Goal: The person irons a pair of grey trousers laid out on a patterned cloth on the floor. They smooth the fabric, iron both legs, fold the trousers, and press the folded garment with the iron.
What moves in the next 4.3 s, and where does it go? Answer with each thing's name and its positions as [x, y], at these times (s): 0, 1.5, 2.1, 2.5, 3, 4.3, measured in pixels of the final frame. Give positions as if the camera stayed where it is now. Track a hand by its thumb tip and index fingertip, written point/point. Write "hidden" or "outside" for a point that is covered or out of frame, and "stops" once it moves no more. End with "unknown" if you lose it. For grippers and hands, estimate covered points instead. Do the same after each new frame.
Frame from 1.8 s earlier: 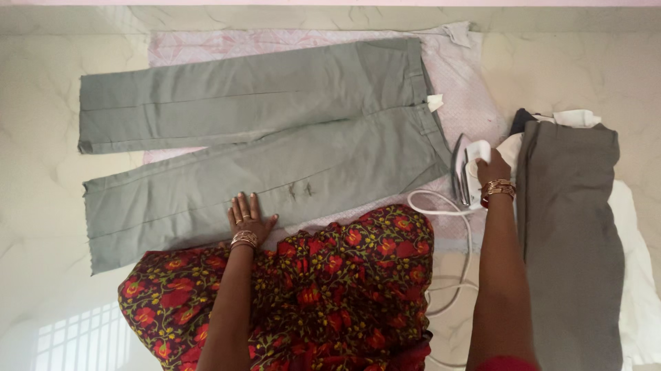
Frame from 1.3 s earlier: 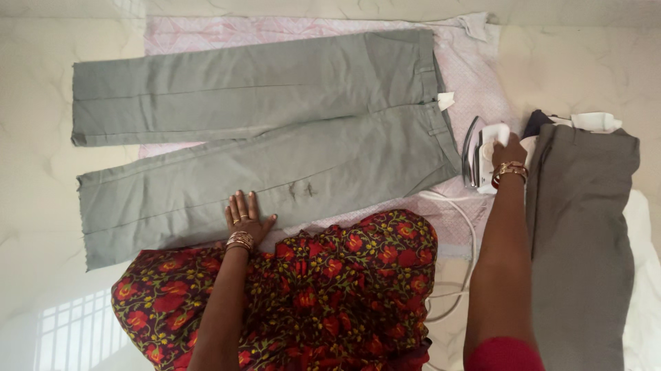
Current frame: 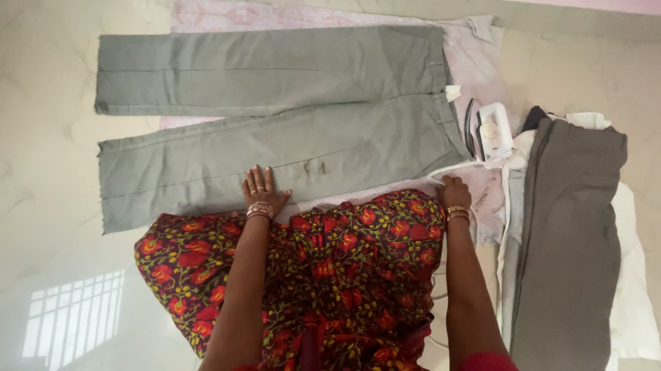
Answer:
grey trousers: [297, 122] [294, 125] [295, 124] [293, 117] [292, 76] [304, 63]
left hand: [289, 192]/[268, 167] [150, 204]/[159, 188] [117, 231]/[116, 221] [118, 220]/[114, 218] [63, 79]/[64, 84] [102, 96]/[78, 93]
right hand: [436, 185]/[444, 175] [435, 174]/[432, 156] [433, 160]/[436, 148] [434, 150]/[432, 143] [454, 57]/[452, 63] [427, 87]/[435, 81]

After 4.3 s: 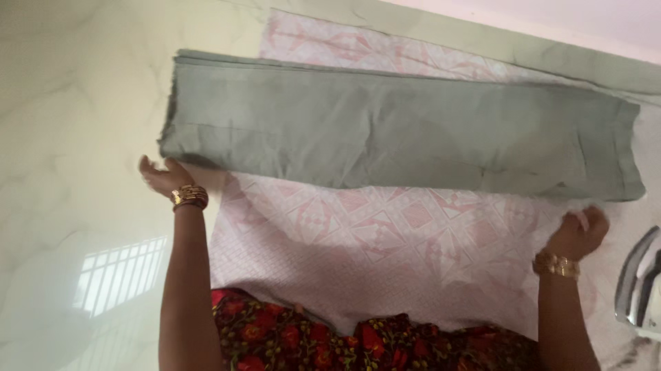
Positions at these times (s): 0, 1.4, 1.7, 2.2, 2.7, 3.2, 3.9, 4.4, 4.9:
grey trousers: [398, 132] [398, 154] [395, 211] [412, 218] [413, 216] [403, 214] [391, 222] [396, 216] [394, 213]
left hand: [163, 160]/[138, 156] [180, 170]/[184, 171] [191, 263]/[186, 269] [205, 201]/[200, 183] [182, 185]/[187, 177] [186, 178]/[182, 167] [328, 254]/[304, 225] [192, 286]/[181, 307] [196, 288]/[180, 281]
right hand: [576, 212]/[590, 206] [563, 185]/[584, 178] [559, 234]/[574, 226] [557, 252]/[599, 265] [470, 163]/[462, 151] [467, 153]/[467, 150] [430, 262]/[442, 237] [607, 247]/[585, 256] [602, 231]/[596, 242]

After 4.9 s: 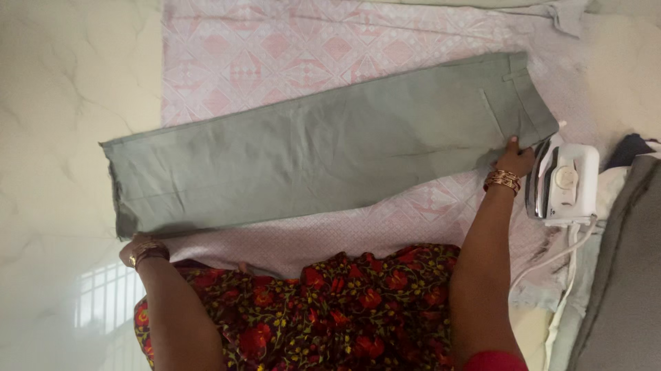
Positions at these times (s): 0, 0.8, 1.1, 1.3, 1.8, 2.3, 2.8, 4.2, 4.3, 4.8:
grey trousers: [330, 147] [322, 153] [323, 146] [323, 148] [329, 150] [301, 167] stops
white corded electric iron: [563, 182] [563, 182] [563, 182] [563, 182] [563, 182] [575, 175] [548, 176] [416, 146] [417, 141] [422, 106]
left hand: [159, 241]/[144, 237] [230, 220]/[202, 223] [334, 201]/[338, 202] [377, 196]/[378, 200] [379, 201]/[378, 207] [357, 227]/[354, 221] [320, 185]/[306, 166] [274, 174]/[249, 154] stops
right hand: [515, 134]/[513, 146] [445, 167]/[441, 173] [443, 164]/[439, 168] [437, 167]/[437, 170] [446, 165]/[447, 172] [587, 172]/[631, 157] [558, 190]/[586, 166] [410, 134]/[430, 137] [412, 126]/[431, 130] [417, 86]/[437, 94]

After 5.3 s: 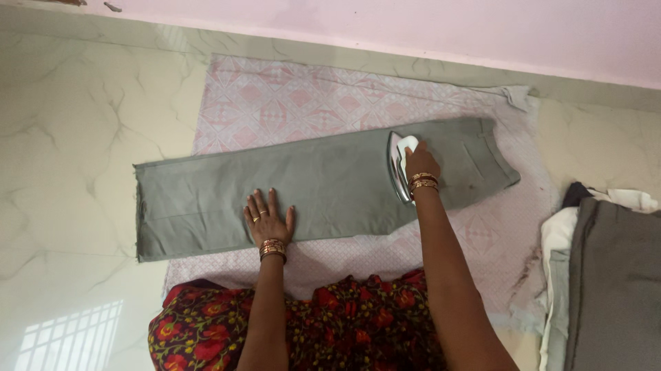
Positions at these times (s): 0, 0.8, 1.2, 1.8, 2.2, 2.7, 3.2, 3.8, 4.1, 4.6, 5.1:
white corded electric iron: [407, 166] [399, 212] [396, 216] [314, 231] [345, 229] [367, 224] [294, 228] [254, 231] [253, 215] [264, 167] [279, 183]
left hand: [291, 207]/[269, 188] [265, 209]/[234, 198] [259, 212]/[227, 199] [260, 216]/[228, 199] [258, 222]/[228, 203] [259, 225]/[229, 204] [232, 239]/[208, 198] [226, 237]/[208, 197] [229, 231]/[206, 191] [220, 187]/[213, 179] [208, 183]/[189, 196]
right hand: [407, 149]/[422, 149] [398, 206]/[411, 196] [390, 214]/[400, 203] [301, 232]/[314, 221] [336, 230]/[346, 218] [361, 225]/[368, 213] [279, 231]/[293, 218] [239, 229]/[258, 217] [239, 208]/[260, 200] [251, 153]/[272, 149] [267, 167]/[283, 161]

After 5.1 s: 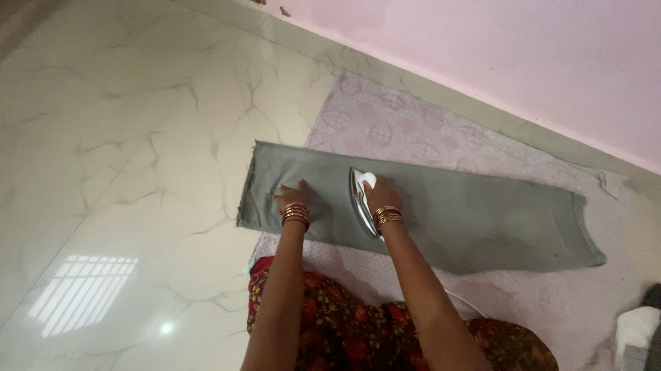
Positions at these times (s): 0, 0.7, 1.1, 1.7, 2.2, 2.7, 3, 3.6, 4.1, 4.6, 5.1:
white corded electric iron: [367, 200] [385, 216] [397, 195] [405, 246] [413, 223] [424, 206] [426, 226] [439, 226] [450, 211] [461, 244] [471, 220]
left hand: [302, 179]/[279, 185] [299, 213]/[301, 183] [299, 210]/[301, 178] [295, 219]/[299, 198] [361, 219]/[350, 197] stops
right hand: [365, 183]/[377, 182] [384, 195]/[397, 201] [399, 174]/[408, 184] [408, 224]/[421, 228] [416, 202]/[425, 210] [428, 185]/[436, 194] [430, 208]/[441, 215] [444, 207]/[455, 216] [456, 192]/[467, 201] [468, 226]/[478, 234] [477, 203]/[489, 212]

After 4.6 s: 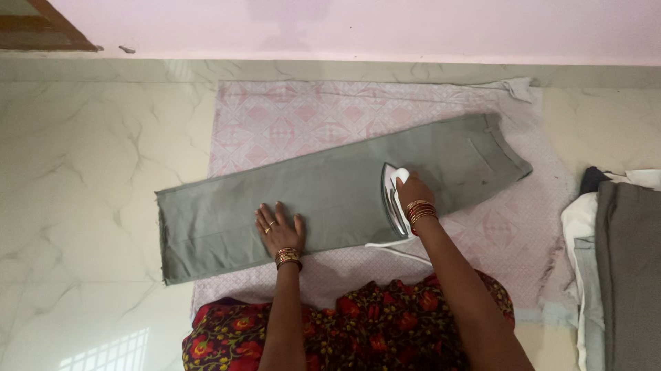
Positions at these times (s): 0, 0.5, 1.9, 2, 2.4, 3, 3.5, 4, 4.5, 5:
white corded electric iron: [399, 199] [400, 170] [424, 171] [423, 166] [422, 169] [437, 210] [419, 209] [349, 232] [340, 237] [379, 229]
left hand: [296, 216]/[274, 202] [296, 215]/[274, 201] [293, 214]/[272, 201] [292, 215]/[271, 203] [292, 215]/[269, 202] [300, 224]/[274, 204] [297, 248]/[275, 211] [282, 253]/[275, 214] [279, 253]/[272, 215] [275, 252]/[272, 218]
right hand: [397, 178]/[411, 181] [398, 152]/[414, 154] [423, 151]/[440, 153] [423, 145]/[439, 149] [421, 149]/[438, 150] [440, 203]/[451, 189] [434, 205]/[419, 198] [353, 230]/[342, 221] [344, 234]/[337, 226] [390, 223]/[377, 216]

